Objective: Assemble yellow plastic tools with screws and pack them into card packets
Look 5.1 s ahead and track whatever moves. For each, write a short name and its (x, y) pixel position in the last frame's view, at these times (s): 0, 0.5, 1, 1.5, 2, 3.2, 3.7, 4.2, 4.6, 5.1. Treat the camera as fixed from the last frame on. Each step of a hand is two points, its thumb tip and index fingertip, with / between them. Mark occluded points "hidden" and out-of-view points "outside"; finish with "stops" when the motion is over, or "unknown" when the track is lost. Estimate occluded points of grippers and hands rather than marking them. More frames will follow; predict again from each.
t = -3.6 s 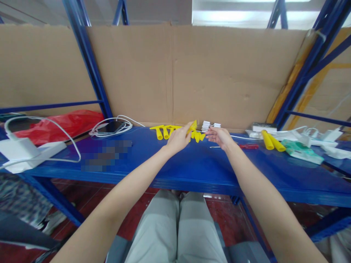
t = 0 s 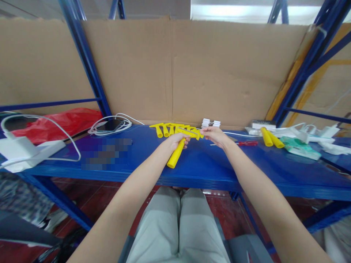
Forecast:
right hand: (199, 133)/(200, 133) (195, 138)/(196, 137) (195, 138)/(197, 138) (194, 138)/(197, 135) (194, 137)/(197, 136) (199, 133)/(192, 134) (197, 135)/(193, 137) (198, 137)/(193, 137) (197, 132)/(193, 128) (193, 132)/(197, 133)

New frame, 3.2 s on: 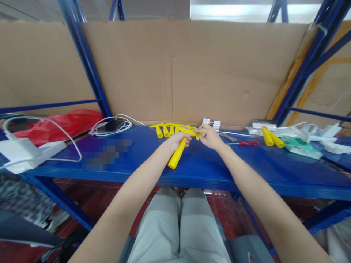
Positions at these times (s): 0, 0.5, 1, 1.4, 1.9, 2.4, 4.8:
left hand: (190, 138)/(191, 134) (190, 138)/(191, 134) (191, 137)/(191, 133) (190, 135)/(191, 132) (192, 136)/(193, 133) (192, 136)/(194, 134) (186, 131)/(184, 129)
right hand: (199, 133)/(192, 134) (198, 135)/(194, 137) (198, 137)/(193, 137) (198, 132)/(193, 128) (194, 132)/(197, 133) (194, 132)/(197, 134) (233, 139)/(237, 140)

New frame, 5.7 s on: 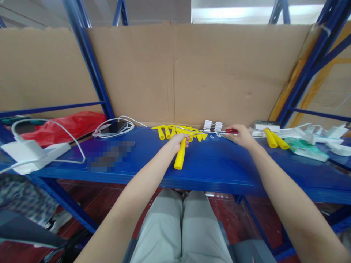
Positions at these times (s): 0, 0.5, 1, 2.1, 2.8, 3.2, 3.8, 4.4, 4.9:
yellow T-shaped plastic scraper: (181, 151) (182, 152) (182, 152) (181, 151) (179, 150) (174, 150) stops
red-handled screwdriver: (229, 135) (224, 132) (225, 131) (221, 126) (220, 128) (216, 133) (216, 133) (216, 137) (216, 136)
left hand: (188, 138)/(189, 135) (193, 136)/(190, 135) (191, 137)/(190, 135) (188, 136)/(188, 135) (187, 135)/(187, 133) (182, 136)/(182, 133) (182, 137)/(183, 136) stops

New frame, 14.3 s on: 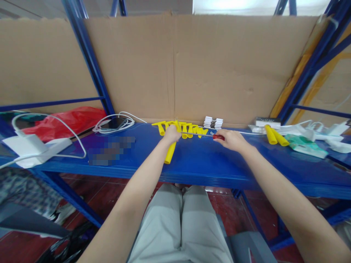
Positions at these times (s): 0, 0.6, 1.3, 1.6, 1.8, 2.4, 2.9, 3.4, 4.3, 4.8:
yellow T-shaped plastic scraper: (172, 147) (172, 147) (172, 147) (172, 147) (173, 147) (173, 147) (173, 148) (174, 148) (176, 146) (180, 144)
red-handled screwdriver: (212, 136) (213, 137) (212, 136) (213, 137) (213, 138) (212, 137) (212, 138) (216, 139) (231, 141) (231, 142)
left hand: (178, 135)/(179, 135) (178, 135)/(179, 136) (179, 135)/(180, 133) (179, 135)/(180, 134) (180, 135)/(180, 134) (180, 135)/(180, 136) (179, 135)/(180, 135) (182, 135)/(181, 136) (182, 133)/(181, 129) (189, 138)/(189, 125)
right hand: (216, 138)/(216, 137) (215, 139)/(216, 139) (215, 139)/(215, 138) (214, 139)/(215, 140) (215, 140)/(216, 137) (215, 140)/(218, 139) (215, 140)/(216, 141) (218, 141)/(220, 142) (236, 143)/(234, 142) (232, 142)/(232, 142)

